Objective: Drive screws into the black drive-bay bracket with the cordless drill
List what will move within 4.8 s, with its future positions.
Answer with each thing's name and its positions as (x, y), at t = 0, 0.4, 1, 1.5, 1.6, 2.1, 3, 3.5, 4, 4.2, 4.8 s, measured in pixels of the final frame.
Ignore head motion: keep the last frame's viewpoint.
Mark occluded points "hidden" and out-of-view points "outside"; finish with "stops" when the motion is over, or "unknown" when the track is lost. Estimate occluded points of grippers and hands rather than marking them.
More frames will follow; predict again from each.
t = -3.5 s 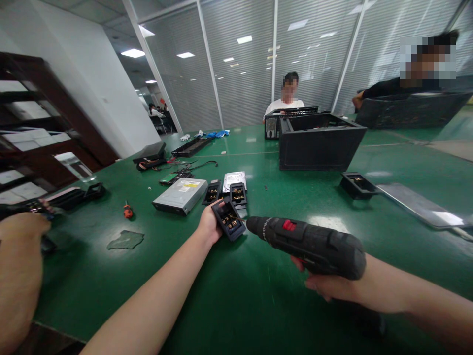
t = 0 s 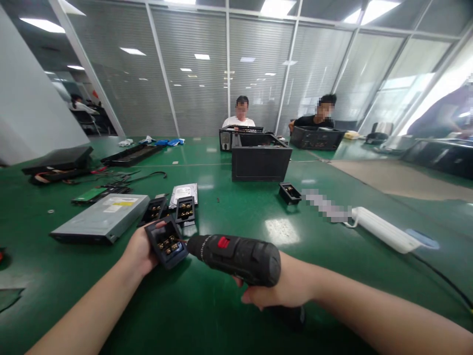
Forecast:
black cordless drill: (236, 258) (236, 258) (246, 258) (250, 259) stops

